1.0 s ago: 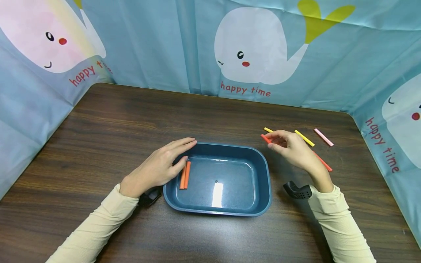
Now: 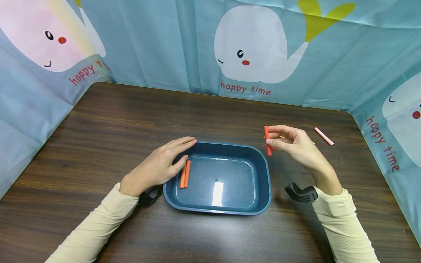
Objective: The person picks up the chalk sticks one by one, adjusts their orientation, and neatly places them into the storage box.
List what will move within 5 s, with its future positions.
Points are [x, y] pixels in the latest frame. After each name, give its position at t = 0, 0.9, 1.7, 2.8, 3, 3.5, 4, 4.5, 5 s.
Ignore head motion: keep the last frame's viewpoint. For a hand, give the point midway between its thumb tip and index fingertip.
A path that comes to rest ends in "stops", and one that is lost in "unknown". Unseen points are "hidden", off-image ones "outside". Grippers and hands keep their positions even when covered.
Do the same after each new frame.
red chalk stick: [268, 140] [246, 150] [226, 154] [205, 164] [204, 166] [201, 171] [199, 174] [190, 175] [190, 175]
right hand: [263, 137] [240, 146] [218, 149] [197, 161] [195, 163] [192, 167] [191, 168] [189, 168] [194, 162]

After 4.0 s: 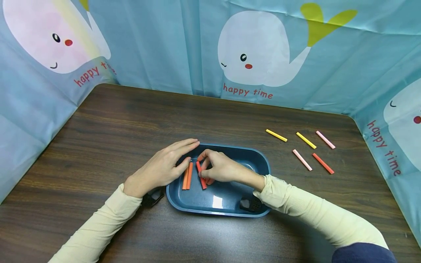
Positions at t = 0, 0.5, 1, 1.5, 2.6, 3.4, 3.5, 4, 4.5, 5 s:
right hand: [193, 169] [192, 170] [197, 164] [207, 157] [240, 147] [264, 147] [266, 148] [276, 150] [287, 152] [300, 151]

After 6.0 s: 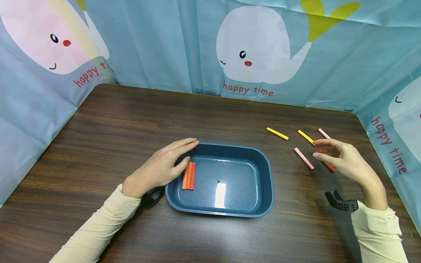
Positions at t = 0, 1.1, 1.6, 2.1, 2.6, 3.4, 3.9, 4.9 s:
red chalk stick: [328, 165] [324, 161] [324, 160] [321, 153] [317, 152] [307, 154] [300, 154] [281, 155]
right hand: [312, 150] [317, 159] [320, 159] [318, 152] [312, 151] [303, 151] [295, 152] [275, 153]

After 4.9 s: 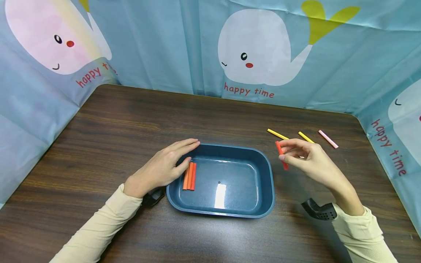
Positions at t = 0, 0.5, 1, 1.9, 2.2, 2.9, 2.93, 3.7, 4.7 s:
red chalk stick: [282, 156] [268, 154] [250, 154] [226, 153] [219, 154] [208, 165] [208, 165] [204, 176] [197, 177]
right hand: [276, 154] [262, 150] [243, 151] [218, 150] [211, 152] [201, 163] [200, 163] [196, 173] [196, 171]

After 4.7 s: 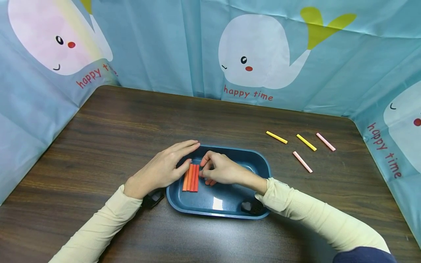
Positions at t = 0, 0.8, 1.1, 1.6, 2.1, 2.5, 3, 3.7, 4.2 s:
right hand: [196, 172] [202, 165] [208, 159] [216, 157] [227, 155] [240, 151] [258, 151] [284, 153] [302, 154]

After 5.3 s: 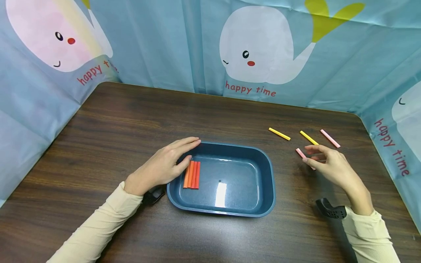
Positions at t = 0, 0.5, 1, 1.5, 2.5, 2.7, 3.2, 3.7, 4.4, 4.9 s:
pink chalk stick: [305, 159] [305, 158] [306, 157] [305, 154] [298, 155] [296, 156] [292, 157] [281, 156] [256, 156] [241, 153]
right hand: [303, 155] [300, 156] [301, 157] [299, 156] [293, 154] [292, 154] [285, 155] [273, 153] [251, 152] [236, 147]

